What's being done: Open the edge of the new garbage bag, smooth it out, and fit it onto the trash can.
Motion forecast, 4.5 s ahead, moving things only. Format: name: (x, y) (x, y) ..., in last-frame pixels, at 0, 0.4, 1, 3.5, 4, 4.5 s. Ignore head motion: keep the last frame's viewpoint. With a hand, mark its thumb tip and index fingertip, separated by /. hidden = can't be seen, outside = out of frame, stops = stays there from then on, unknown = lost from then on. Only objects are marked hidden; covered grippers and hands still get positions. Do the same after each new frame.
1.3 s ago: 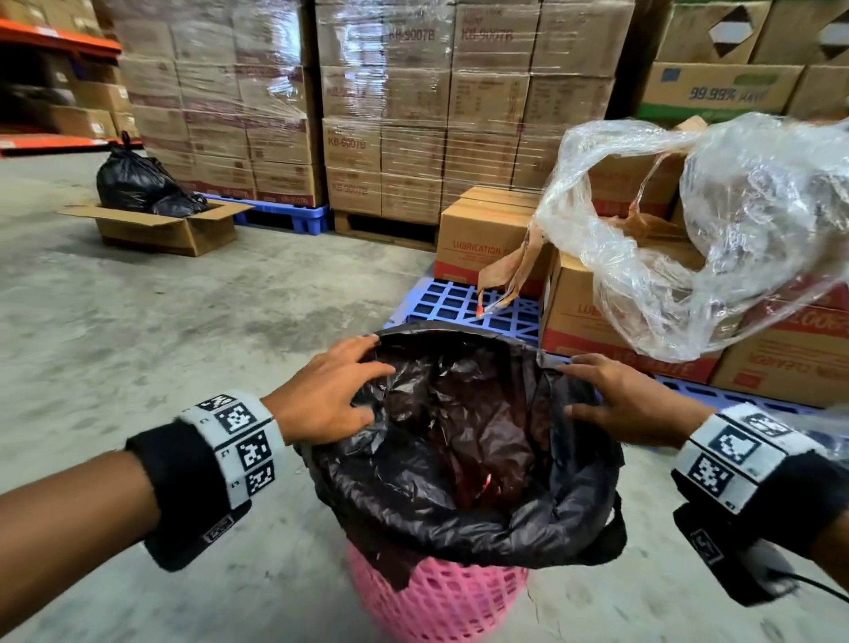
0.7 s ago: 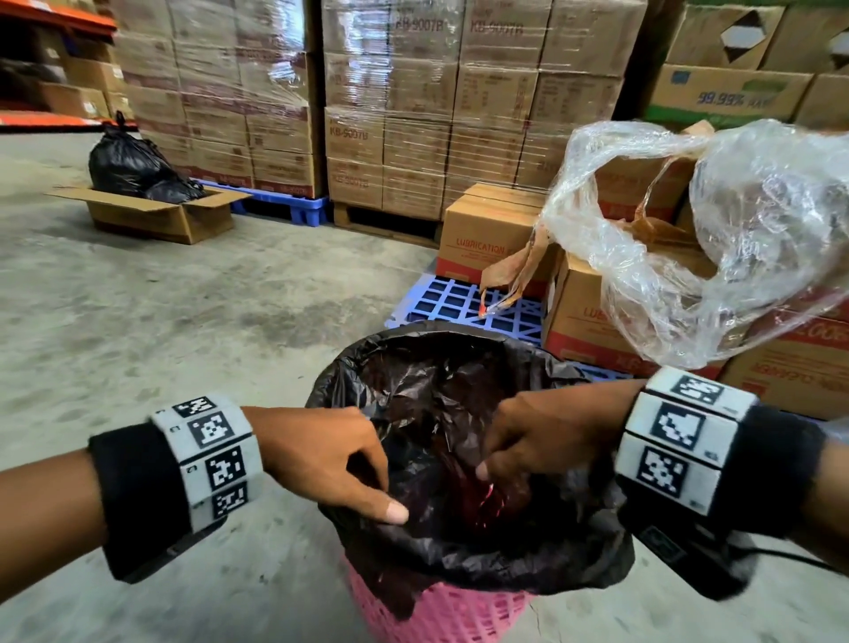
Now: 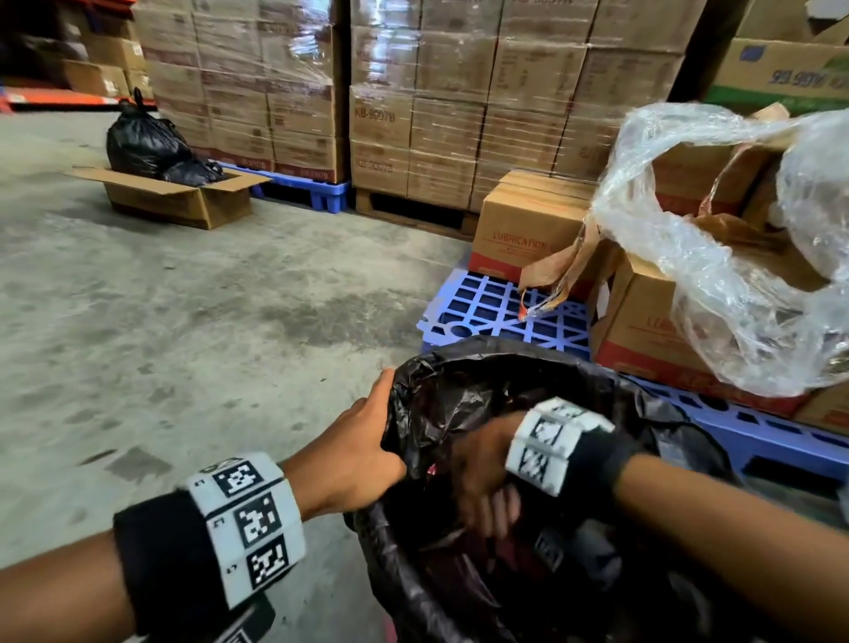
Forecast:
black garbage bag: (544, 517) (559, 501) (544, 496) (526, 514) (544, 516) (586, 481)
pink mesh trash can: (390, 628) hidden hidden hidden outside outside
left hand: (404, 460)/(401, 357) (404, 464)/(399, 351) (421, 425)/(398, 357) (396, 428)/(411, 392) (413, 459)/(389, 402) (476, 425)/(468, 379)
right hand: (455, 512)/(452, 514) (431, 508)/(425, 489) (414, 523)/(412, 512) (523, 447)/(526, 446) (692, 490)/(688, 432) (728, 470)/(714, 440)

